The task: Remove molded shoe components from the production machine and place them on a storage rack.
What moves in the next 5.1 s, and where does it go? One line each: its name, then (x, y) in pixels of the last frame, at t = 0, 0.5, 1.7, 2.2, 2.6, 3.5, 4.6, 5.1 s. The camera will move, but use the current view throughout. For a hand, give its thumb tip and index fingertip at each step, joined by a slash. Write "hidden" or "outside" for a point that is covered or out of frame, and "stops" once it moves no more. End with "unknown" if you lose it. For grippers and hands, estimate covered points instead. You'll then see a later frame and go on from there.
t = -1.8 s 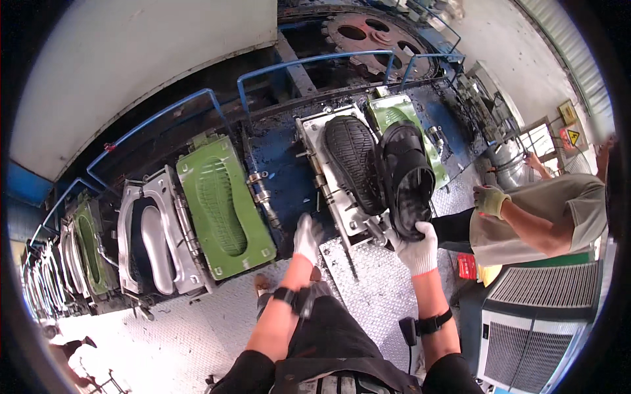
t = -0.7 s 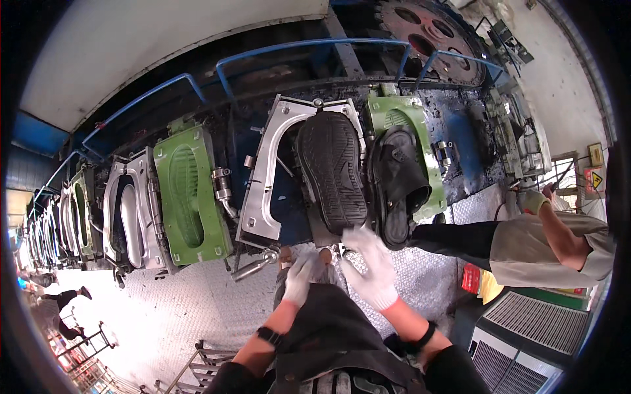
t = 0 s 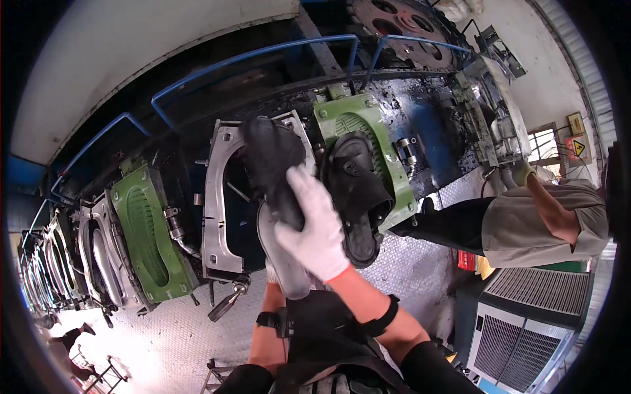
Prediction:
black sandal: (357, 197) (357, 197) outside outside hidden hidden hidden hidden
black sandal: (276, 169) (399, 197) outside outside hidden hidden hidden hidden
black sandal: hidden hidden (442, 151) (442, 151) (442, 151) (442, 151) (468, 116) (482, 178)
silver metal shoe last: (281, 251) (265, 198) hidden (236, 220) (236, 220) (236, 220) (236, 220) hidden
silver metal shoe last: hidden hidden hidden hidden hidden hidden (410, 179) (439, 158)
left hand: (280, 245)/(285, 235) (260, 220)/(263, 211) outside outside (399, 272)/(393, 266) (391, 172)/(379, 164) (372, 222)/(363, 213) (378, 230)/(374, 225)
right hand: (283, 220)/(296, 171) (410, 240)/(407, 213) (371, 365)/(375, 356) (388, 367)/(389, 362) (417, 326)/(417, 317) (452, 201)/(449, 192) (483, 161)/(473, 148) (500, 213)/(486, 203)

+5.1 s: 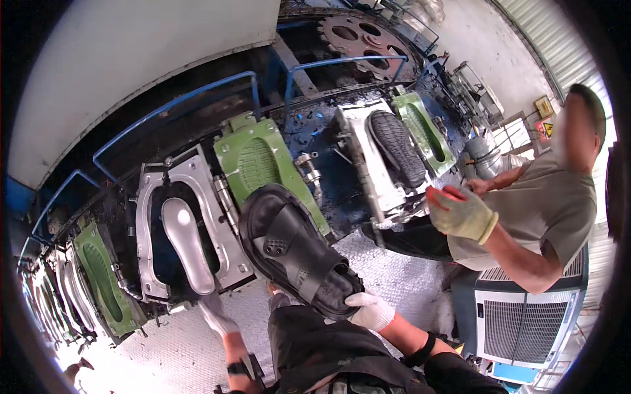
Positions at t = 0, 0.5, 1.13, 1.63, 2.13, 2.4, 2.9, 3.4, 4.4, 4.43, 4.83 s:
black sandal: (296, 251) (428, 202) (444, 144) (444, 144) (444, 144) (444, 144) (457, 184) (513, 381) hidden hidden hidden
black sandal: (396, 148) (396, 148) (391, 150) (464, 112) (471, 142) (468, 144) (499, 202) (529, 389) hidden hidden hidden
silver metal shoe last: hidden hidden hidden (360, 208) (357, 163) (352, 209) stops
left hand: (201, 303)/(207, 294) (372, 267)/(374, 264) (363, 180)/(362, 173) (370, 219)/(364, 209) (362, 180)/(364, 168) (426, 173)/(417, 161) (451, 206)/(444, 207) (490, 388)/(488, 382) (456, 257)/(452, 253) (452, 246)/(448, 242) (417, 231)/(412, 231)
right hand: (349, 304)/(328, 281) (448, 252)/(430, 233) (415, 195)/(422, 167) (425, 141)/(428, 125) (465, 181)/(455, 173) (443, 189)/(439, 180) (417, 263)/(413, 252) unknown

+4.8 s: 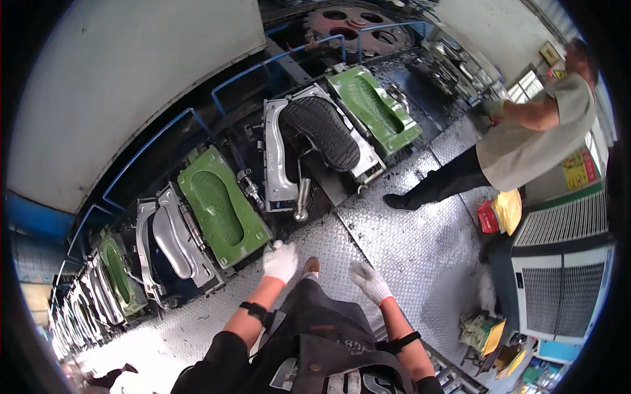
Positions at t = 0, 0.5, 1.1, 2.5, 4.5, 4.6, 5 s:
black sandal: (322, 131) (322, 131) (317, 134) (396, 123) (448, 90) (448, 90) (441, 80)
black sandal: hidden hidden hidden (441, 72) (478, 65) (476, 78) (474, 79)
silver metal shoe last: hidden hidden hidden (306, 153) (382, 88) stops
silver metal shoe last: hidden hidden hidden hidden (413, 104) (409, 98) (427, 80)
left hand: (295, 254)/(290, 253) (316, 189)/(302, 181) (303, 165)/(306, 159) (305, 174)/(309, 175) (416, 113)/(412, 114) (408, 102)/(407, 105) (463, 88)/(450, 87)
right hand: (352, 275)/(354, 266) (346, 172)/(350, 147) (340, 180)/(336, 148) (425, 165)/(412, 158) (483, 94)/(477, 87) (478, 106)/(476, 101) (465, 109)/(462, 106)

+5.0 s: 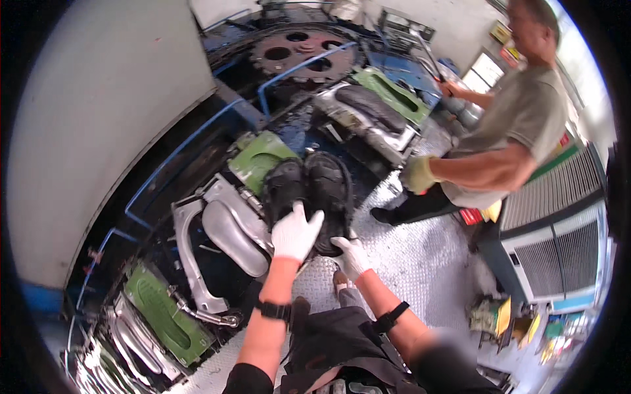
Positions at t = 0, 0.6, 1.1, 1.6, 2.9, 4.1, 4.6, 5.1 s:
black sandal: (285, 195) (420, 304) hidden hidden hidden hidden hidden hidden
black sandal: (328, 200) (452, 352) hidden hidden hidden hidden hidden hidden
black sandal: (371, 107) (371, 107) hidden hidden (337, 187) (399, 169) (448, 113) (444, 111)
left hand: (317, 213)/(298, 210) (413, 341)/(410, 331) unknown
right hand: (332, 240)/(336, 223) (356, 339)/(359, 331) outside outside (379, 222)/(378, 198) (429, 191)/(414, 185) (461, 133)/(453, 128) (453, 134)/(445, 140)

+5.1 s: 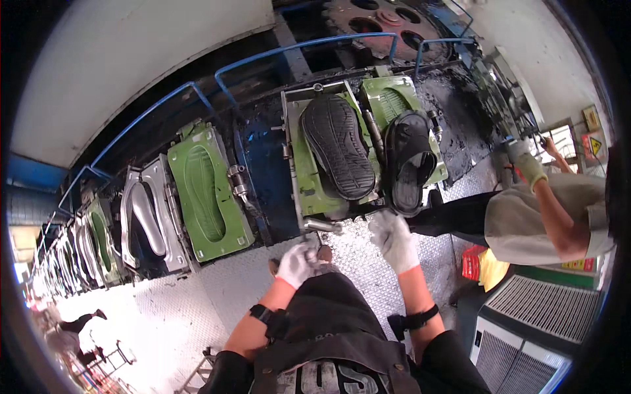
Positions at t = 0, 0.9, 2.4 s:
black sandal: (409, 163) (409, 163) (350, 177)
black sandal: (338, 146) (334, 137) (398, 188)
left hand: (307, 246)/(311, 246) (336, 193)/(324, 175) (375, 178)/(360, 172)
right hand: (398, 213)/(382, 213) (334, 192)/(334, 156) (389, 212)/(377, 207)

